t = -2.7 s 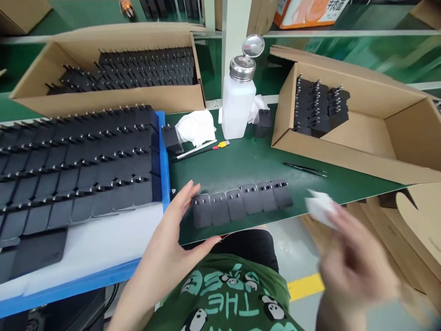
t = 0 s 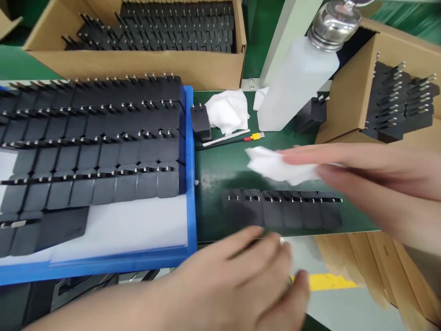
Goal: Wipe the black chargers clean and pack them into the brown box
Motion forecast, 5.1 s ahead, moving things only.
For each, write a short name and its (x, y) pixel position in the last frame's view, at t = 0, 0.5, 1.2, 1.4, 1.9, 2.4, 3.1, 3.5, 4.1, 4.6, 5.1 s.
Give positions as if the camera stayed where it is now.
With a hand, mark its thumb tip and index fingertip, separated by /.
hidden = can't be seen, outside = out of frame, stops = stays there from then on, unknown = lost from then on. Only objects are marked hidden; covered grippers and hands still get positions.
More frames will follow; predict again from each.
white wiping cloth: (279, 166) (240, 193) (338, 170) (277, 191) (330, 185) (335, 195) (340, 207) (380, 230) (307, 234) (282, 212) (282, 209)
left hand: (278, 288)/(302, 264) (297, 236)/(327, 230) (287, 256)/(327, 228) (288, 254)/(325, 228) (298, 253)/(325, 227) (312, 222)/(340, 184) (299, 231)/(322, 170) (241, 230)/(244, 180) (277, 226)/(284, 181) (253, 224)/(257, 186) (255, 218)/(256, 191)
right hand: (320, 203)/(302, 173) (264, 189)/(235, 191) (348, 161)/(323, 167) (307, 182)/(277, 182) (366, 185)/(341, 177) unknown

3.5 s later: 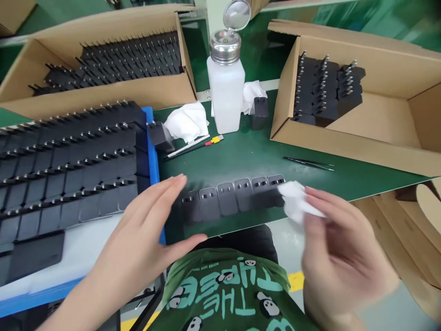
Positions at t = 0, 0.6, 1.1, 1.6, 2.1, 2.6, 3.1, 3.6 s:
white wiping cloth: (296, 200) (255, 216) (233, 201) (236, 200) (236, 201) (239, 208) stops
left hand: (197, 226)/(186, 181) (236, 216)/(232, 175) (215, 220)/(210, 184) (216, 214)/(212, 189) (221, 207)/(217, 185) stops
right hand: (300, 222)/(305, 197) (273, 235)/(245, 224) (229, 225)/(209, 210) (233, 222)/(213, 205) (231, 224)/(212, 205) (227, 225)/(214, 203) stops

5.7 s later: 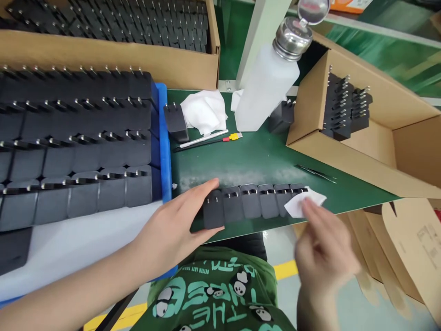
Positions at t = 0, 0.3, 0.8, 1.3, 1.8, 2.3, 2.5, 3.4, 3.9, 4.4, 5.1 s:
white wiping cloth: (304, 203) (206, 222) (291, 175) stops
black tweezers: (317, 174) (317, 174) (326, 177) (306, 235) (299, 231) (298, 236) (298, 235) (297, 233) (296, 232) (296, 232) (304, 230)
left hand: (222, 223)/(218, 182) (218, 219)/(219, 183) (244, 223)/(242, 183) (243, 210)/(245, 186) (240, 209)/(244, 185) (241, 210)/(242, 186) (241, 210)/(242, 186) (240, 210)/(242, 186) (240, 211)/(242, 186) (240, 210)/(242, 186) (243, 209)/(245, 185)
right hand: (315, 228)/(310, 207) (226, 260)/(204, 236) (330, 184)/(327, 163) (314, 224)/(302, 218) (272, 217)/(267, 208) (272, 217)/(267, 205) (275, 219)/(269, 208) (272, 220)/(268, 208) (273, 220)/(269, 207) (273, 218)/(272, 206) (273, 210)/(270, 202)

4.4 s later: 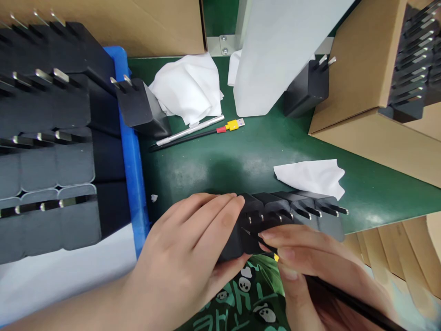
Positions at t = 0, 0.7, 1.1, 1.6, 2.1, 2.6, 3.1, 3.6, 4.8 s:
black tweezers: (324, 286) (346, 295) (363, 299) (387, 273) (386, 273) (386, 272) (387, 274) (389, 275) (396, 281)
left hand: (237, 238)/(241, 205) (241, 237)/(245, 206) (239, 238)/(243, 205) (242, 248)/(243, 250) (244, 248)/(243, 242) (249, 248)/(241, 241) (249, 246)/(241, 239) (250, 246)/(240, 241) (251, 255)/(240, 251)
right hand: (287, 260)/(286, 257) (287, 253)/(283, 253) (292, 258)/(289, 262) (319, 266)/(343, 273) (316, 267)/(346, 273) (319, 264)/(335, 267) (315, 264)/(337, 275) (318, 265)/(342, 277) (329, 278)/(347, 289)

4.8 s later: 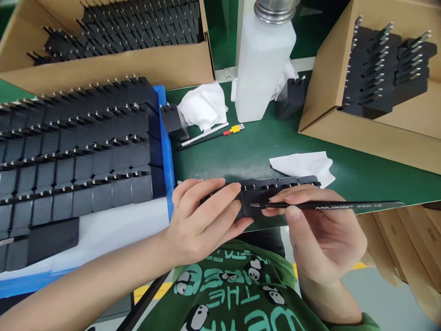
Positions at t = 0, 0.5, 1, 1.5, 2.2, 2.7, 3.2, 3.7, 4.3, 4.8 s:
black tweezers: (327, 205) (343, 165) (336, 167) (330, 169) stops
set of three black chargers: (231, 200) (239, 196) (177, 243) (182, 246) (192, 250) outside outside (422, 104) (439, 93) (414, 109)
set of three black chargers: (294, 186) (294, 186) (294, 186) (294, 186) (294, 186) (294, 186) (294, 186) (294, 186) (294, 186) (290, 197)
left hand: (248, 216)/(238, 206) (253, 217)/(246, 171) (62, 239)/(185, 203) unknown
right hand: (293, 213)/(293, 205) (350, 177)/(347, 165) (328, 170)/(311, 160) unknown

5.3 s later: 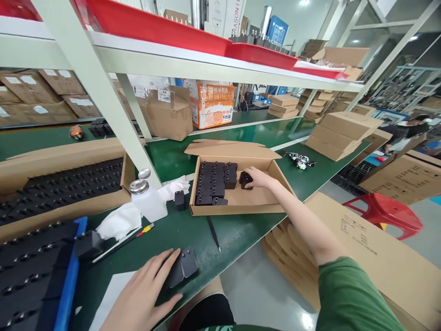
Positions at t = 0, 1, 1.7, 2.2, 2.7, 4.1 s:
set of three black chargers: (246, 179) (234, 175) stops
set of three black chargers: (178, 268) (120, 304) (166, 271) (169, 282) (183, 273) (188, 238)
left hand: (174, 284)/(180, 251) (85, 282)/(141, 263) unknown
right hand: (244, 179)/(244, 173) (206, 281)/(203, 244) outside/(137, 314) (193, 242)/(189, 224) (191, 289)/(176, 261) (206, 265)/(182, 268)

